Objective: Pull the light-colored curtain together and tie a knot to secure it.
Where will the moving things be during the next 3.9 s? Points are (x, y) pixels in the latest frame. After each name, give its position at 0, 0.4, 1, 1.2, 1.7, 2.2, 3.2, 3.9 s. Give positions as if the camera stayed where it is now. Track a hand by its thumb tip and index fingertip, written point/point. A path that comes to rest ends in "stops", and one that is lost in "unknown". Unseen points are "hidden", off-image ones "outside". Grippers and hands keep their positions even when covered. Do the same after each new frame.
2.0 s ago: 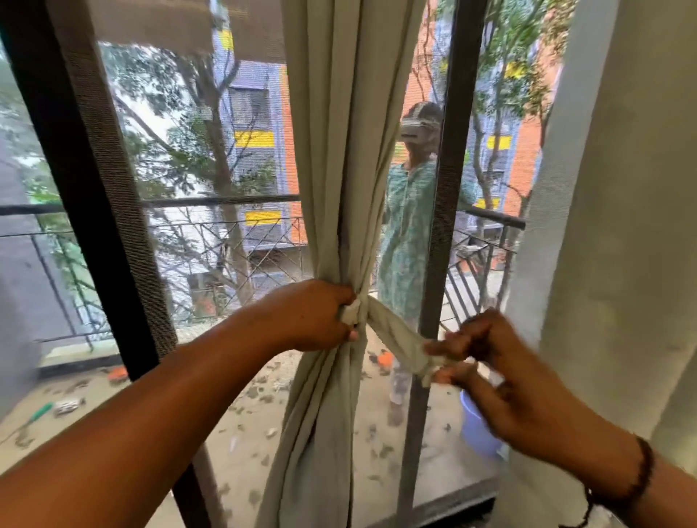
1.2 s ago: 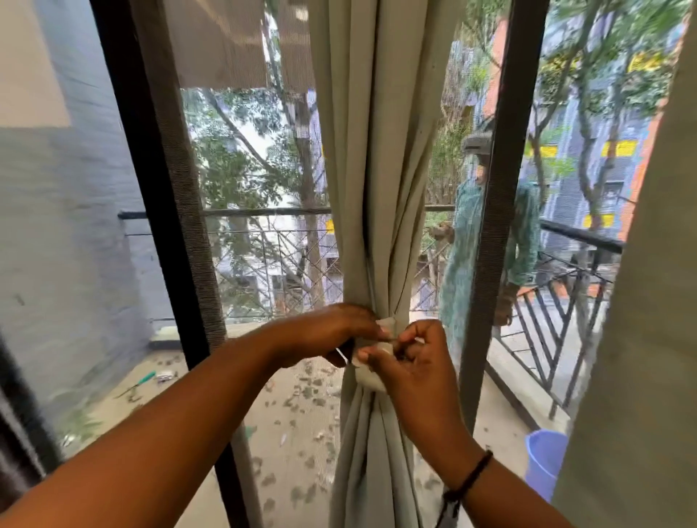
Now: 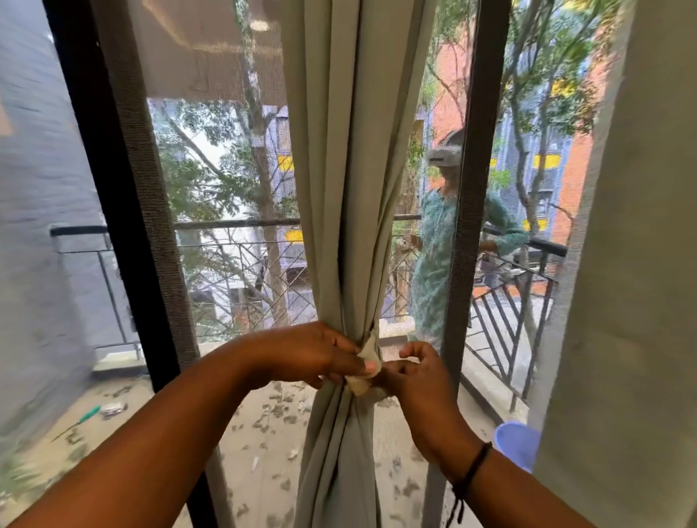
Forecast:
pale grey-green curtain: (348, 272) (349, 273) (362, 259) (355, 255) (362, 262) (380, 278) (342, 280) (368, 290)
fabric tieback strap: (364, 367) (363, 368) (397, 352) (386, 335) (378, 341) (367, 362) (317, 362) (337, 371)
left hand: (376, 366)/(368, 381) (391, 385)/(366, 401) (403, 347)/(392, 352) (373, 314)/(383, 334) (368, 317)/(392, 294) (338, 393)/(340, 380) (265, 372)/(286, 378) (288, 394)/(299, 406)
right hand: (366, 373)/(392, 352) (373, 388)/(386, 364) (372, 391)/(380, 341) (352, 422)/(349, 365) (368, 410)/(360, 401) (366, 400)/(372, 371) (334, 316)/(315, 320) (340, 375)/(346, 365)

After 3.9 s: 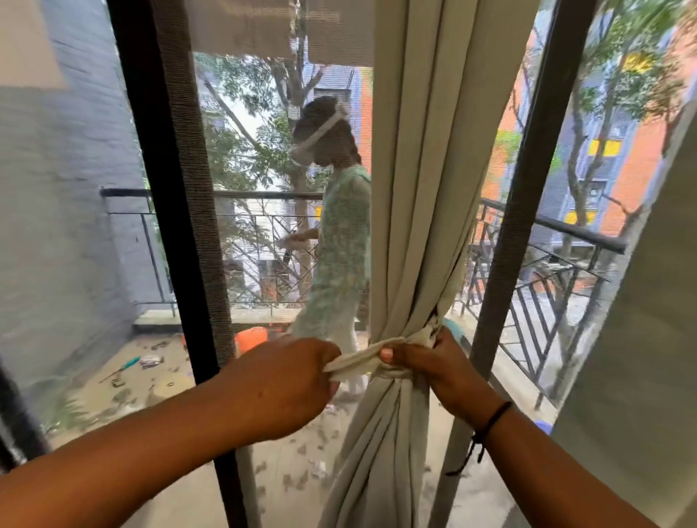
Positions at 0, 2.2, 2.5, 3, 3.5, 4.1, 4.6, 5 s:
pale grey-green curtain: (414, 272) (413, 283) (423, 274) (427, 271) (422, 280) (443, 291) (413, 305) (387, 302)
fabric tieback strap: (376, 355) (313, 371) (345, 320) (428, 358) (447, 334) (463, 350) (397, 349) (397, 349)
left hand: (324, 373)/(334, 386) (232, 401)/(241, 404) (309, 325)/(316, 298) (413, 419)/(406, 395) (432, 398)/(414, 385) (469, 407)/(434, 356) (375, 377)/(401, 382) (325, 366)/(341, 377)
right hand: (377, 359)/(385, 350) (386, 404)/(399, 399) (377, 398)/(387, 357) (444, 404)/(442, 381) (431, 355)/(452, 303) (475, 416)/(452, 372) (412, 391)/(396, 378) (386, 380)/(381, 366)

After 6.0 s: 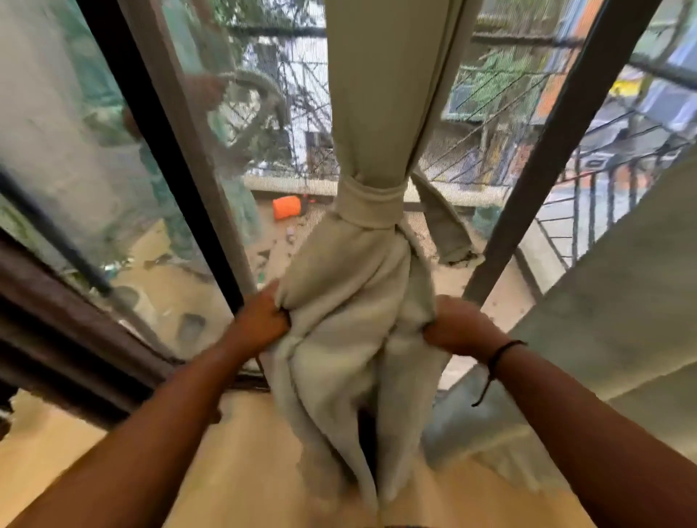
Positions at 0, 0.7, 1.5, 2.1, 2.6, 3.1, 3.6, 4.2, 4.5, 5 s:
pale grey-green curtain: (370, 185) (352, 222) (393, 121) outside outside outside hidden hidden hidden hidden
left hand: (288, 314)/(301, 287) (256, 363)/(256, 360) (248, 208)/(254, 219) outside outside outside unknown
right hand: (422, 326)/(424, 322) (397, 324)/(401, 326) (436, 237)/(452, 264) unknown

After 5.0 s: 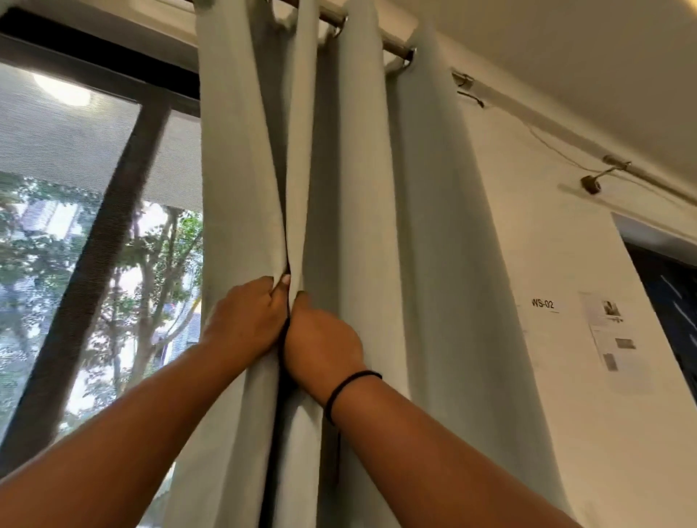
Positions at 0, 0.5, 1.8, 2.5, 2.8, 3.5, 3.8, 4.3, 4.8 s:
pale grey-green curtain: (343, 305) (435, 291) (318, 240) (292, 247) (337, 259) (443, 265) (515, 268) (359, 261) (250, 245)
left hand: (286, 273)/(278, 302) (433, 238)/(427, 274) (246, 237)/(245, 190) (216, 223)/(195, 211) (288, 247)/(242, 184) (448, 241)/(434, 225) (507, 243)/(488, 220) (344, 275)/(320, 251) (227, 224)/(218, 229)
right hand: (300, 319)/(299, 302) (433, 294)/(427, 280) (338, 222)/(342, 217) (163, 161)/(187, 205) (387, 224)/(416, 179) (462, 231)/(464, 236) (501, 232)/(511, 244) (366, 230)/(366, 229) (225, 180)/(225, 189)

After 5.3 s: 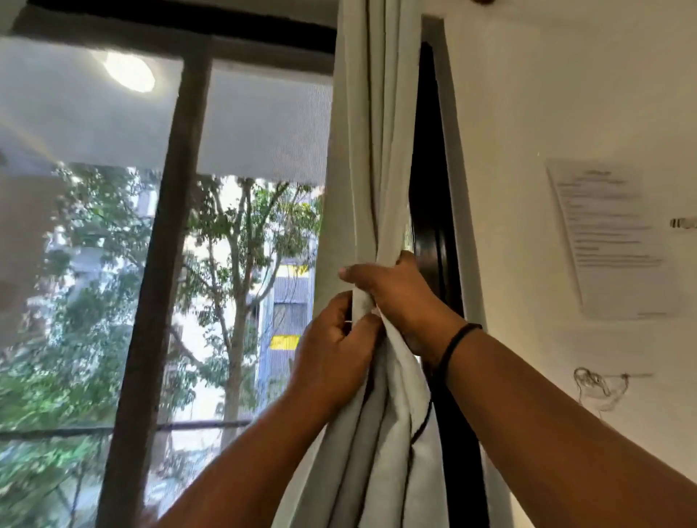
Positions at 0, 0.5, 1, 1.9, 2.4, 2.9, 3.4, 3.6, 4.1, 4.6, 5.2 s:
pale grey-green curtain: (372, 294) (345, 408) (354, 480) outside outside outside outside outside outside outside (351, 524)
left hand: (381, 309)/(384, 303) (388, 387)/(289, 331) (377, 427)/(374, 421) outside outside outside outside outside outside outside outside
right hand: (340, 269)/(371, 257) (354, 391)/(348, 385) (327, 517)/(313, 466) outside outside outside outside outside outside outside/(385, 508) outside/(354, 505)

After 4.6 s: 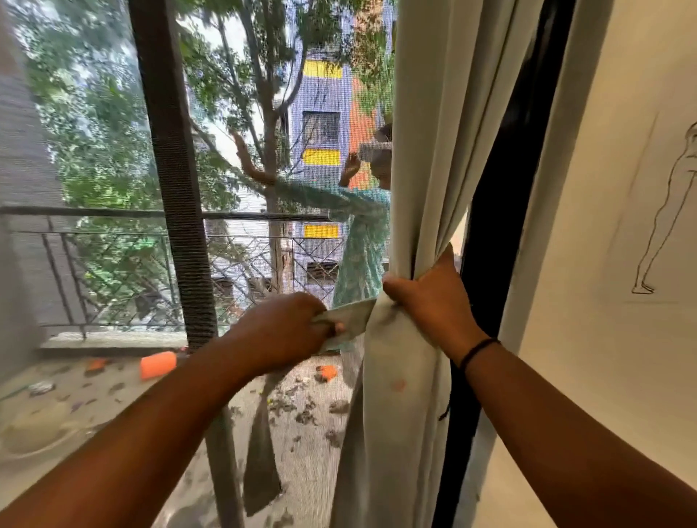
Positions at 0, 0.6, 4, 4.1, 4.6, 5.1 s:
pale grey-green curtain: (419, 267) (386, 257) (414, 277) (447, 284) (667, 392) (530, 346)
fabric tieback strap: (316, 332) (387, 333) (394, 414) (437, 444) (635, 508) (682, 507)
left hand: (346, 319)/(321, 336) (432, 360)/(434, 342) (406, 424)/(365, 336) (452, 472)/(408, 370) outside (561, 517)/(531, 487)
right hand: (383, 273)/(421, 245) (356, 263)/(390, 246) (395, 522)/(414, 488) (469, 527)/outside (628, 512)/(690, 480) (659, 498)/(669, 464)

